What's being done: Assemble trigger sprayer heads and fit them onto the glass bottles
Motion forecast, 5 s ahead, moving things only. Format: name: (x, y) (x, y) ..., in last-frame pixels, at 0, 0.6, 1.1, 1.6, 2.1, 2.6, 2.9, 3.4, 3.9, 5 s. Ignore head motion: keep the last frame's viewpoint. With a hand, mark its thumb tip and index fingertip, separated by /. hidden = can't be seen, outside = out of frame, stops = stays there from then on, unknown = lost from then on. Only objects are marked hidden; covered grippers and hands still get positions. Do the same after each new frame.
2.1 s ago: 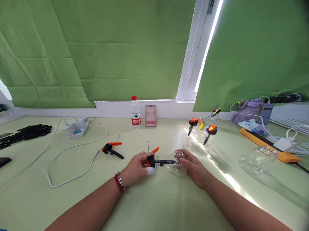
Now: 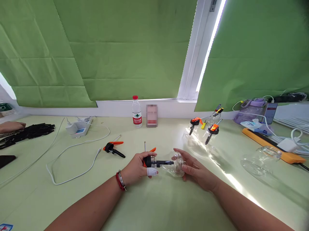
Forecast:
right hand: (182, 163)/(174, 153) (183, 158)/(173, 162) (183, 157)/(174, 162) (182, 157)/(173, 163) (181, 159)/(171, 159) (181, 160)/(172, 158) (182, 159)/(172, 159) (181, 160)/(172, 160) (181, 165)/(172, 154) (181, 160)/(172, 153)

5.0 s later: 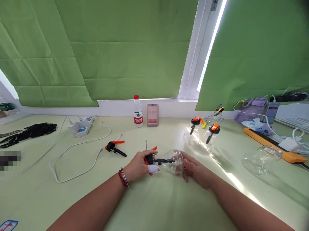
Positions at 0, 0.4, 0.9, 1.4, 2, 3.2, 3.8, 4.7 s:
black and orange trigger sprayer head: (150, 159) (150, 160) (151, 161) (152, 162) (164, 153) (195, 132) (199, 130) (206, 128)
clear glass bottle: (173, 162) (174, 162) (174, 164) (175, 164) (171, 170) (190, 145) (194, 141) (200, 141)
black and orange trigger sprayer head: (112, 146) (112, 146) (112, 146) (112, 146) (112, 146) (127, 147) (135, 152) (137, 154)
assembled glass spray bottle: (210, 137) (210, 137) (210, 137) (210, 137) (210, 137) (210, 137) (210, 137) (221, 138)
left hand: (162, 170)/(160, 154) (161, 170)/(160, 155) (162, 173)/(160, 157) (161, 174)/(160, 158) (161, 168)/(156, 143) (132, 148)/(129, 145) (138, 151)/(135, 146) (144, 151)/(141, 151)
right hand: (181, 159)/(173, 152) (180, 162)/(173, 151) (179, 160)/(173, 153) (180, 159)/(174, 155) (176, 182)/(170, 157) (188, 150)/(192, 141) (194, 147)/(200, 137) (216, 140)/(221, 130)

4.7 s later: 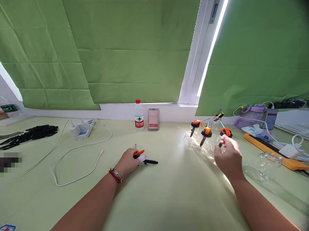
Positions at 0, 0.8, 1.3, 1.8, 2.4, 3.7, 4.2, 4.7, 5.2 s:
black and orange trigger sprayer head: (139, 158) (140, 157) (142, 159) (143, 160) (143, 158) (155, 163) (155, 164) (155, 165) (153, 168)
clear glass bottle: (261, 169) (252, 171) (198, 164) (180, 164) (182, 160) (178, 167) (178, 167) (177, 168) (177, 171)
left hand: (145, 155)/(141, 155) (144, 153)/(143, 154) (147, 155)/(147, 157) (149, 166)/(147, 151) (149, 165)/(150, 157) (160, 176)/(161, 159) (160, 177)/(161, 160) (159, 179)/(162, 162) (161, 181)/(162, 165)
right hand: (217, 146)/(221, 136) (248, 151)/(256, 149) (194, 155)/(198, 146) (181, 177)/(178, 158) (185, 169)/(184, 152) (184, 166)/(180, 155) (185, 168)/(180, 156) (185, 173)/(179, 157) (185, 176)/(178, 158)

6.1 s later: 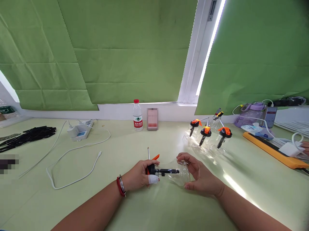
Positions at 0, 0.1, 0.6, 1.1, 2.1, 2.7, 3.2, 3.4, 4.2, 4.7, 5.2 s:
right hand: (186, 187)/(180, 161) (185, 188)/(180, 161) (185, 190)/(180, 162) (185, 165)/(176, 162) (184, 183)/(177, 157) (187, 178)/(178, 153) (185, 168)/(176, 167) (184, 176)/(175, 161) (185, 169)/(175, 171) (185, 161)/(183, 182) (182, 173)/(174, 155)

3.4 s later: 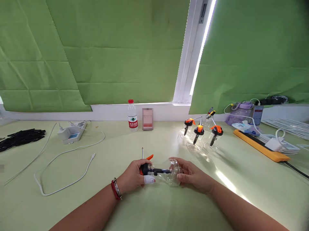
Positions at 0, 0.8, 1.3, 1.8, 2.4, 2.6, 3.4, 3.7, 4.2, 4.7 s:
left hand: (156, 181)/(153, 167) (156, 182)/(153, 165) (158, 186)/(156, 166) (156, 181)/(154, 164) (156, 179)/(153, 164) (156, 182)/(153, 166) (157, 182)/(154, 166) (157, 179)/(153, 164) (156, 180)/(154, 163) (154, 177)/(148, 153)
right hand: (178, 175)/(169, 160) (179, 167)/(170, 171) (179, 160)/(177, 181) (176, 171)/(169, 155) (177, 173)/(169, 156) (176, 171)/(169, 163) (177, 163)/(169, 163) (176, 172)/(169, 156) (177, 169)/(170, 155) (178, 169)/(171, 154)

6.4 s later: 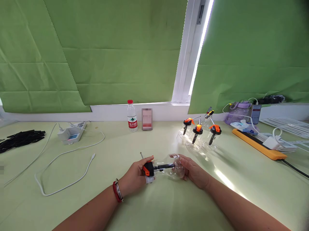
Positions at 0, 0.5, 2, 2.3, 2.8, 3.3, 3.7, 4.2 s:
black and orange trigger sprayer head: (149, 169) (147, 168) (143, 167) stops
clear glass bottle: (174, 167) (171, 167) (168, 169) (167, 170) (167, 171) (165, 169) (166, 170) (166, 173)
left hand: (156, 179)/(156, 159) (153, 179)/(152, 162) (142, 155)/(145, 169) (141, 153)/(147, 167) (144, 155)/(147, 168) (144, 154)/(147, 167) (145, 154)/(147, 168) (145, 157)/(145, 172)
right hand: (179, 159)/(170, 157) (179, 166)/(172, 155) (176, 171)/(170, 157) (176, 172)/(169, 158) (176, 173)/(168, 159) (174, 183)/(170, 152) (173, 187)/(169, 156) (174, 186)/(166, 162)

